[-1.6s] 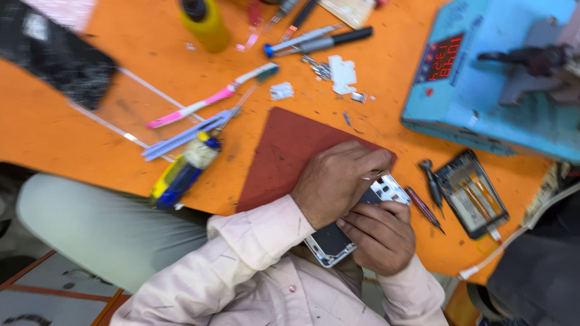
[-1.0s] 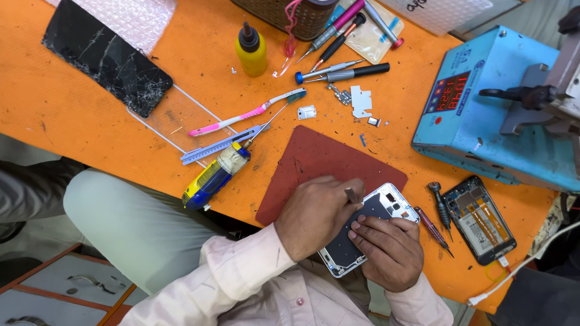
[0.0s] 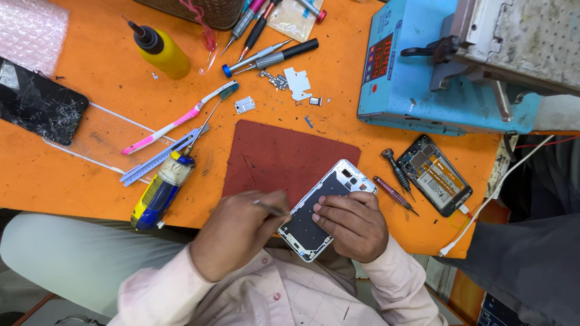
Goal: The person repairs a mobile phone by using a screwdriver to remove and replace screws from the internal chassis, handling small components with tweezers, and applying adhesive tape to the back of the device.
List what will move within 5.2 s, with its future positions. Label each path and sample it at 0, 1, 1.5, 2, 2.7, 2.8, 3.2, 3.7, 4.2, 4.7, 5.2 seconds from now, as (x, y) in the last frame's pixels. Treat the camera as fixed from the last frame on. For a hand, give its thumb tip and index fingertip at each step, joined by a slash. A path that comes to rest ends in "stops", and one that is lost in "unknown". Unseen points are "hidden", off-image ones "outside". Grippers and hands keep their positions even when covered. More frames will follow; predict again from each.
white and black phone chassis: (327, 210) (316, 247) (317, 246) (320, 248) (320, 237) (318, 235) (319, 228) (317, 184) (310, 193) (317, 196) (311, 194)
metal tweezers: (270, 208) (223, 249) (224, 265) (269, 244) (238, 219) (240, 208) (247, 176) stops
yellow and blue rotary tool with metal shaft: (163, 190) (163, 190) (163, 190) (163, 190) (163, 190) (163, 190) (163, 190) (163, 190) (163, 190) (178, 182) (255, 253)
left hand: (286, 217)/(280, 212) (255, 224)/(250, 221) (257, 229)/(259, 218) (283, 214)/(286, 203) (243, 190)/(244, 178) (238, 182)/(243, 165) (286, 245)/(301, 219) (281, 198)/(288, 179) (288, 217)/(295, 200) (191, 194)/(163, 163) (259, 264)/(261, 217)
right hand: (324, 218)/(316, 215) (325, 265)/(319, 256) (325, 262)/(319, 257) (322, 264)/(319, 256) (323, 258)/(325, 249) (320, 254)/(324, 245) (322, 242)/(325, 231) (352, 237)/(373, 167) (322, 242)/(352, 191) (324, 235)/(357, 194) (319, 238)/(355, 194)

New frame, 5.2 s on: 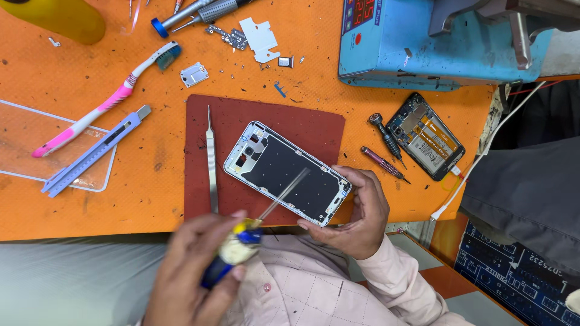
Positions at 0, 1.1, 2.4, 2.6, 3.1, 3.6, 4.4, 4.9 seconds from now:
yellow and blue rotary tool with metal shaft: (228, 256) (265, 254) (272, 259) (271, 258) (269, 256) (260, 251) stops
left hand: (235, 265)/(229, 214) (269, 274)/(285, 216) (277, 279)/(288, 232) (276, 278)/(287, 227) (276, 273)/(285, 224) (269, 266)/(275, 217) stops

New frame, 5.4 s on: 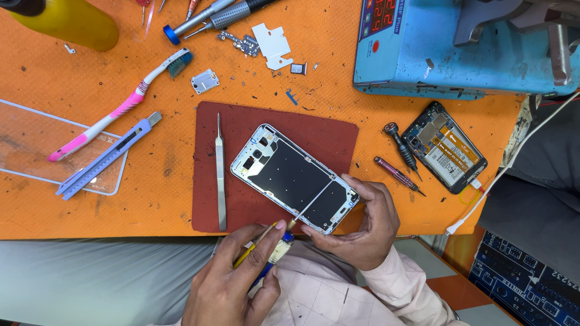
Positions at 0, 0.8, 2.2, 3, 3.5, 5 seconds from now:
left hand: (273, 273)/(282, 224) (272, 276)/(282, 222) (270, 272)/(281, 222) (260, 270)/(281, 219) (259, 260)/(274, 219) (263, 261)/(269, 219)

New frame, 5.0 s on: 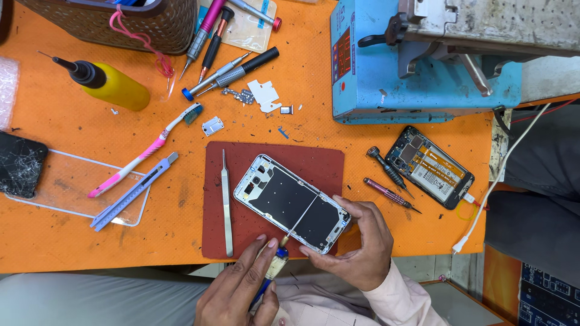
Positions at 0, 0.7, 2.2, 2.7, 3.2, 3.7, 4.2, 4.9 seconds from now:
yellow and blue rotary tool with metal shaft: (266, 279) (264, 276) (257, 273) (258, 272) (258, 272) (258, 271) (256, 270) (253, 268)
left hand: (266, 287)/(269, 242) (263, 288)/(268, 243) (258, 281)/(262, 239) (258, 279)/(260, 236) (258, 281)/(261, 238) (259, 282)/(262, 238) (257, 279)/(258, 236) (256, 275)/(253, 232)

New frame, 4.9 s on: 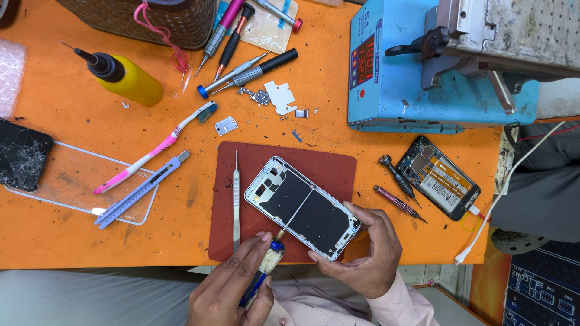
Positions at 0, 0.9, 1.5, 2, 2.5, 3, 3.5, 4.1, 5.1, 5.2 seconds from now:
yellow and blue rotary tool with metal shaft: (261, 273) (256, 275) (261, 291) (248, 287) (262, 277) (265, 273) (264, 272) (263, 271) (259, 269) (259, 268)
left hand: (263, 280)/(262, 236) (261, 283)/(257, 239) (270, 311)/(278, 260) (257, 305)/(261, 251) (269, 286)/(268, 240) (270, 283)/(270, 235) (269, 279)/(267, 233) (269, 281)/(266, 234) (264, 279)/(264, 233) (264, 278)/(262, 230)
right hand: (313, 251)/(351, 206) (316, 247)/(349, 196) (351, 228)/(346, 223) (368, 164)/(370, 145) (313, 246)/(345, 195) (320, 242)/(349, 199) stops

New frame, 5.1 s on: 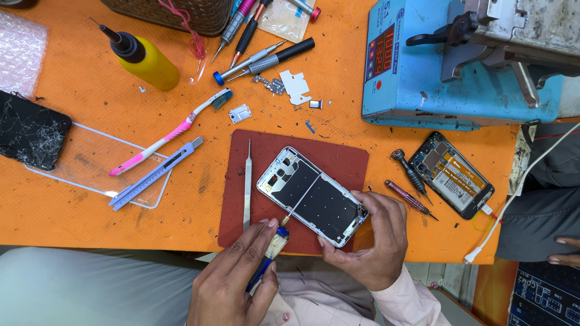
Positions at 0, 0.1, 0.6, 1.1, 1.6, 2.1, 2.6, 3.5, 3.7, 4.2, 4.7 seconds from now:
yellow and blue rotary tool with metal shaft: (266, 259) (267, 258) (266, 258) (266, 257) (265, 256) (266, 256) (264, 256) (263, 260) (268, 267) (260, 255) (266, 210)
left hand: (270, 269)/(273, 222) (271, 268)/(272, 220) (271, 269)/(272, 223) (270, 266)/(270, 220) (270, 264)/(269, 220) (270, 263)/(267, 220) (269, 264)/(265, 220) (271, 267)/(266, 220) (280, 280)/(280, 229) (268, 267)/(269, 219) (274, 237)/(284, 196)

